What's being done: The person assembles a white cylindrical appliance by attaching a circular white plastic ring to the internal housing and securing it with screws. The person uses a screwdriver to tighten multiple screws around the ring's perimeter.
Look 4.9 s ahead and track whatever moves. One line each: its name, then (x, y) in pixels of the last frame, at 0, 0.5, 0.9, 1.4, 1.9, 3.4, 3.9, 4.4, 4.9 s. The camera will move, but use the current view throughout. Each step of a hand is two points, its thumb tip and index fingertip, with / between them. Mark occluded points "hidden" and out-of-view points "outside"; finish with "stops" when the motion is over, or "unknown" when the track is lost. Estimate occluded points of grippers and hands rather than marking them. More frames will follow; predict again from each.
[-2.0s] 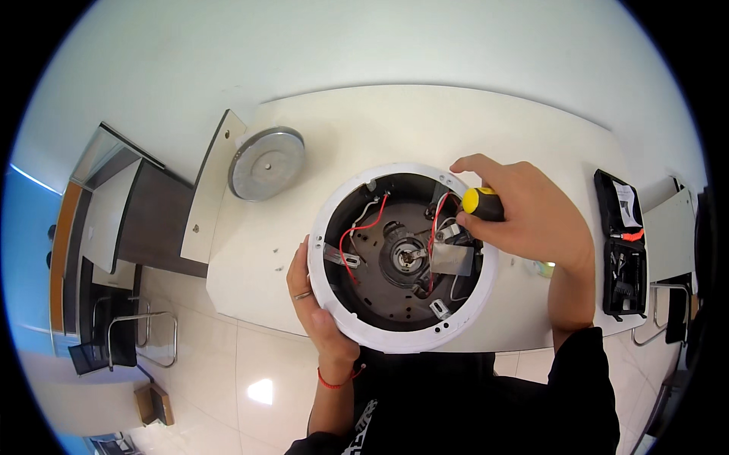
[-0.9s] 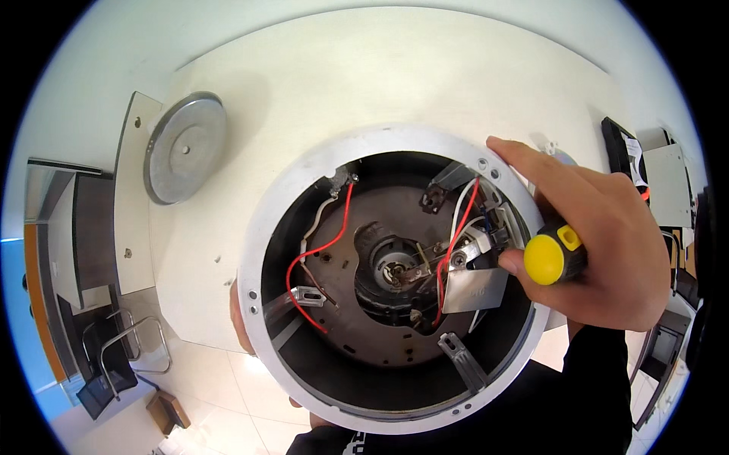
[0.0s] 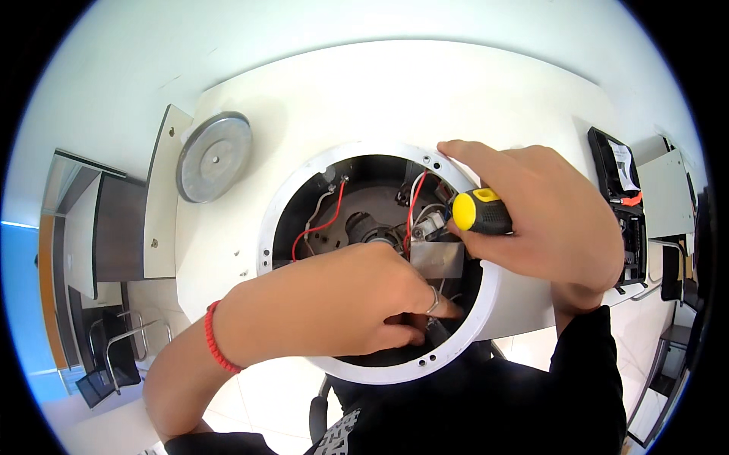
yellow and black screwdriver: (480, 213) (480, 208) (481, 207) (482, 203) (667, 163) (673, 295) (647, 199) (664, 225) (664, 307)
small metal screw: hidden hidden hidden hidden hidden hidden hidden (623, 178) (557, 257)
left hand: (416, 338)/(445, 323) (409, 350)/(434, 339) (411, 347)/(433, 339) (402, 343)/(426, 331) (309, 384)/(342, 346) (497, 259)/(498, 225) (504, 265)/(499, 230) (509, 272)/(513, 241) (474, 413)/(471, 424)
right hand: (474, 226)/(448, 152) (471, 219)/(445, 150) (470, 217)/(446, 148) (464, 216)/(448, 137) (625, 164)/(624, 82) (676, 269)/(671, 270) (643, 181)/(642, 190) (665, 204)/(660, 208) (689, 307)/(680, 300)

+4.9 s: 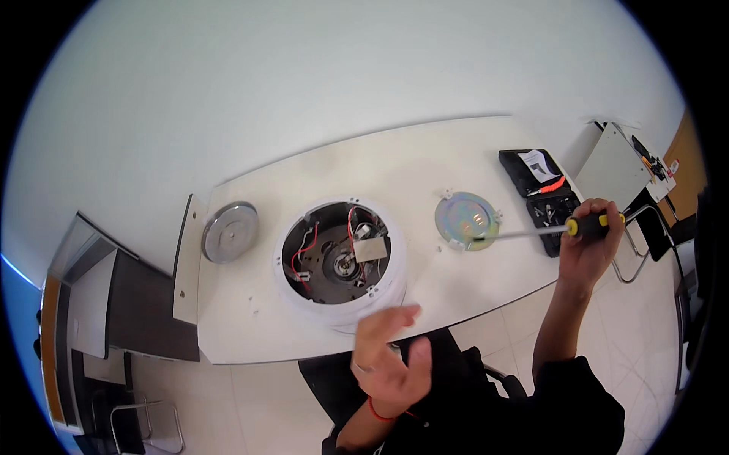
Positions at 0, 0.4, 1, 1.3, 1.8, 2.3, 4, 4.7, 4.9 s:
yellow and black screwdriver: (585, 225) (549, 265) (548, 293) (544, 295) (530, 305) (530, 271) (533, 209) (559, 222) (557, 227)
small metal screw: (470, 240) (415, 328) (397, 352) (400, 343) (404, 332) (407, 323) (406, 297) (423, 300) (418, 303)
left hand: (425, 336)/(408, 319) (410, 340)/(394, 318) (394, 353)/(385, 347) (403, 365)/(388, 354) (394, 367)/(381, 354) (376, 321)/(362, 299) (387, 326)/(370, 304) (382, 318)/(365, 298) (382, 318)/(361, 291)
right hand: (612, 206)/(597, 208) (580, 231)/(557, 242) (588, 258)/(561, 269) (583, 261)/(557, 272) (571, 285)/(546, 285) (557, 245)/(535, 254) (565, 167)/(541, 177) (593, 181)/(571, 193) (590, 185)/(567, 194)

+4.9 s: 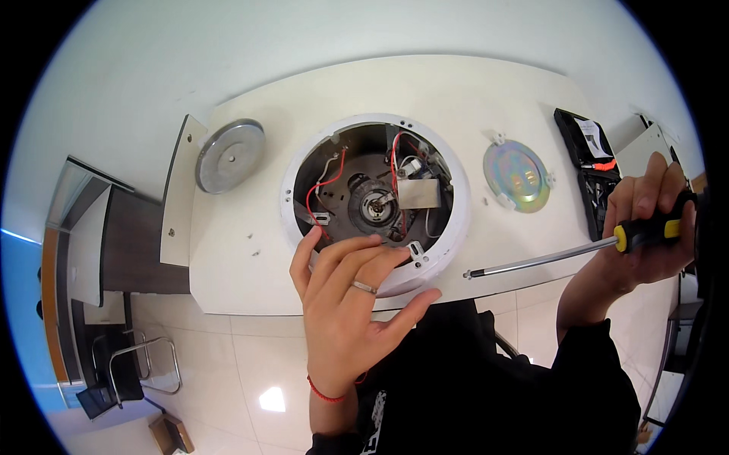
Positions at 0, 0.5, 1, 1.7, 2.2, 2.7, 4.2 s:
yellow and black screwdriver: (644, 234) (588, 161) (494, 83) (517, 86) (407, 62) (390, 63) (223, 79)
small metal screw: (467, 275) (391, 222) (322, 170) (335, 163) (277, 200) (274, 207) (216, 220)
left hand: (420, 289)/(402, 254) (304, 213)/(274, 169) (313, 224)/(289, 172) (311, 225)/(287, 174) (314, 229)/(287, 180) (309, 233)/(281, 185) (309, 240)/(280, 189)
right hand: (685, 208)/(663, 204) (646, 127)/(607, 125) (546, 41)/(504, 51) (559, 44)/(522, 50) outside/(409, 27) outside/(384, 31) (162, 52)/(194, 50)

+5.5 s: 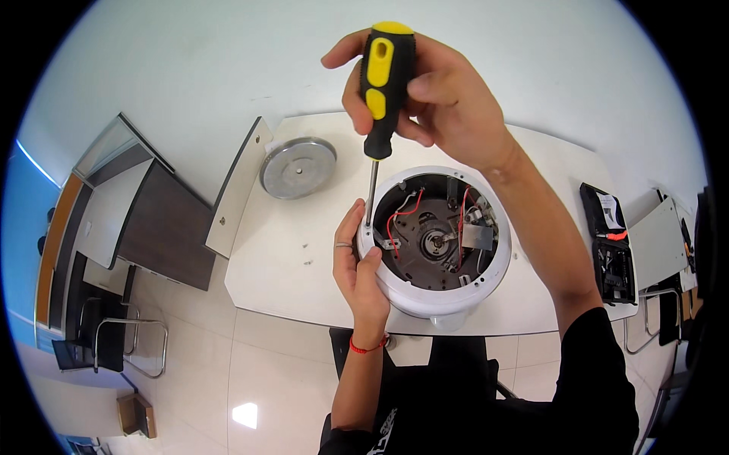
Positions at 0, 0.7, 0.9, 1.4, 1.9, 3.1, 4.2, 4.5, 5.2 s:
yellow and black screwdriver: (384, 102) (383, 102) (371, 95) (352, 100) (338, 99) (352, 105) (356, 103) (361, 102) (367, 107)
small metal screw: (368, 227) (374, 229) (376, 227) (379, 230) (379, 231) (383, 236) (384, 235) (384, 235) (367, 243)
left hand: (375, 254)/(359, 207) (373, 250)/(358, 212) (372, 250)/(357, 212) (367, 249)/(355, 213) (362, 246)/(351, 207) (366, 248)/(356, 206) (366, 247)/(357, 206) (369, 246)/(358, 205) (377, 238)/(364, 200)
right hand: (408, 83)/(330, 67) (370, 99)/(346, 61) (364, 92)/(335, 60) (347, 98)/(330, 60) (313, 111)/(314, 72) (336, 97)/(322, 50) (350, 87)/(326, 51) (356, 85)/(336, 53) (349, 94)/(350, 57)

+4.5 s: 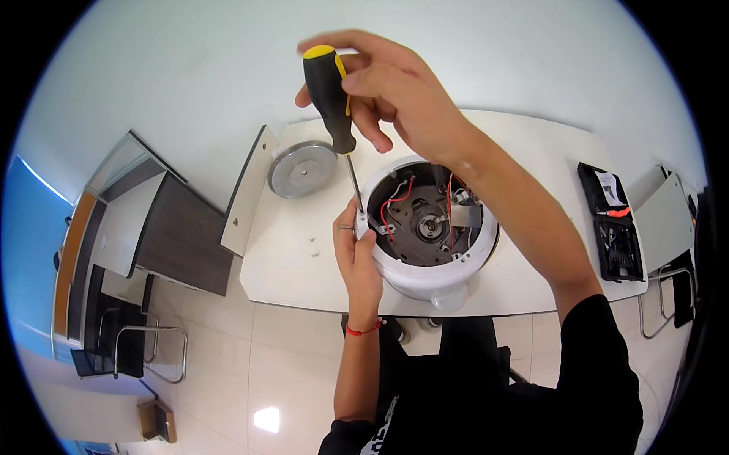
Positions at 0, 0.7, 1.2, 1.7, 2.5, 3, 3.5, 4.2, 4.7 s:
yellow and black screwdriver: (331, 105) (338, 109) (350, 99) (350, 103) (337, 104) (342, 108) (323, 108) (318, 115) (323, 116)
left hand: (365, 234)/(354, 198) (373, 227)/(359, 194) (376, 225)/(362, 193) (376, 225)/(362, 192) (375, 225)/(361, 193) (375, 225)/(362, 193) (367, 226)/(355, 193) stops
right hand: (323, 93)/(310, 68) (320, 100)/(323, 69) (339, 72)/(320, 40) (336, 59)/(325, 43) (329, 64)/(308, 44) (321, 76)/(306, 48) (308, 86)/(292, 57) (295, 105)/(269, 79) (297, 112)/(282, 77)

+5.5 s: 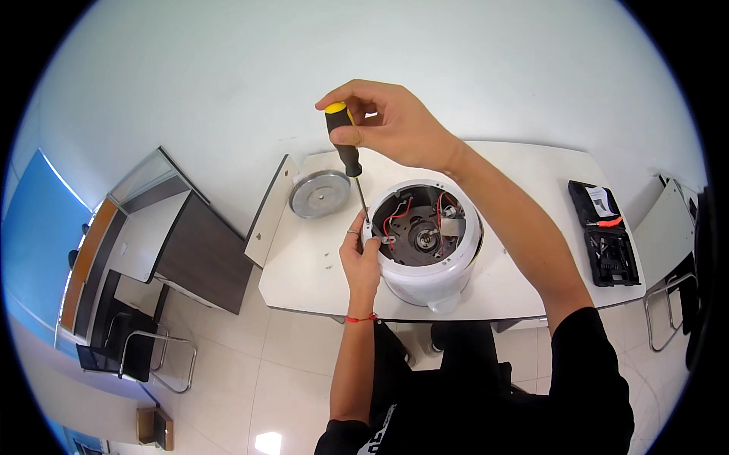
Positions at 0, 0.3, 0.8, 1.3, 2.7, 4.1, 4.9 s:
yellow and black screwdriver: (345, 143) (343, 144) (377, 96) (476, 160) (463, 186) (473, 190) (481, 195)
left hand: (373, 239)/(365, 210) (373, 237)/(362, 210) (377, 236)/(364, 210) (390, 218)/(390, 200) (421, 203)/(433, 193) (421, 202)/(435, 195) (434, 283)/(436, 257)
right hand: (334, 140)/(321, 114) (331, 144)/(325, 110) (361, 80)/(368, 55) (456, 171)/(466, 152) (451, 194)/(458, 187) (459, 197)/(466, 192) (464, 200)/(472, 197)

